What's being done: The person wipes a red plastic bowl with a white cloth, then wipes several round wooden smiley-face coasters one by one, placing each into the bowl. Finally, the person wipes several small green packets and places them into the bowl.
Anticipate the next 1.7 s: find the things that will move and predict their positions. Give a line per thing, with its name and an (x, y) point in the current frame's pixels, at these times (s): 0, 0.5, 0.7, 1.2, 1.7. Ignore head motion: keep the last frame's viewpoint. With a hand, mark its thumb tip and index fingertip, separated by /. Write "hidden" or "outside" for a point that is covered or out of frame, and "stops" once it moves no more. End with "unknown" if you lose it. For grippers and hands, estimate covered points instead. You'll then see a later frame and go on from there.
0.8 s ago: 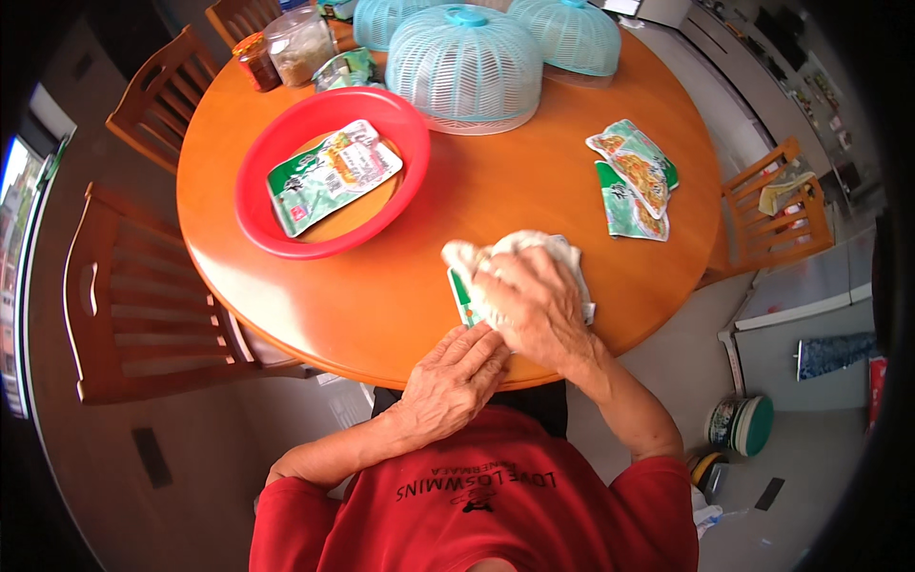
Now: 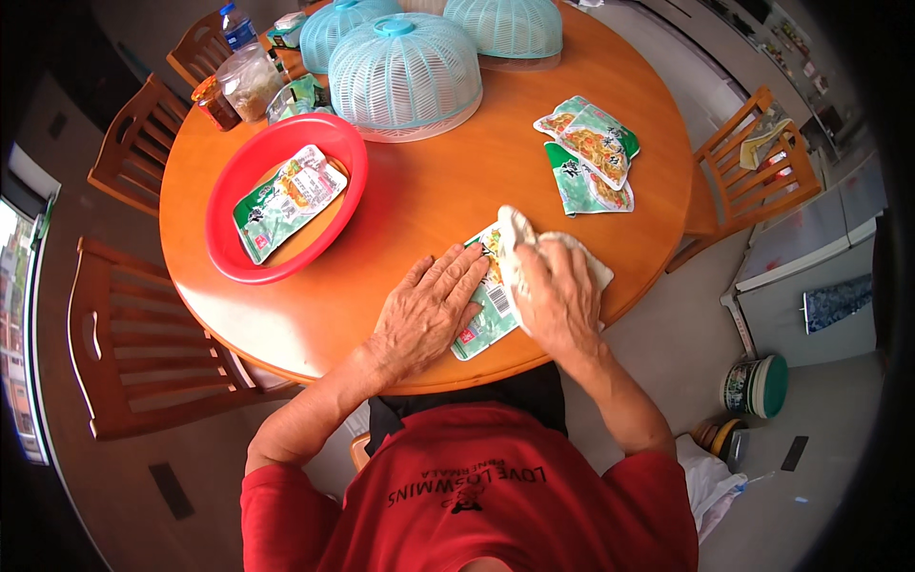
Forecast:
white cloth: (543, 260) (543, 262) (524, 232) (516, 272) (472, 205)
green and white food packet: (488, 292) (480, 287) (474, 279) stops
left hand: (473, 308)/(482, 261) (455, 332)/(461, 276) (466, 319)/(455, 237) (476, 334)/(458, 248) (479, 329)/(447, 255)
right hand: (524, 279)/(522, 251) (526, 274)/(524, 246) (508, 247)/(500, 220) (504, 299)/(492, 268) (474, 221)/(459, 199)

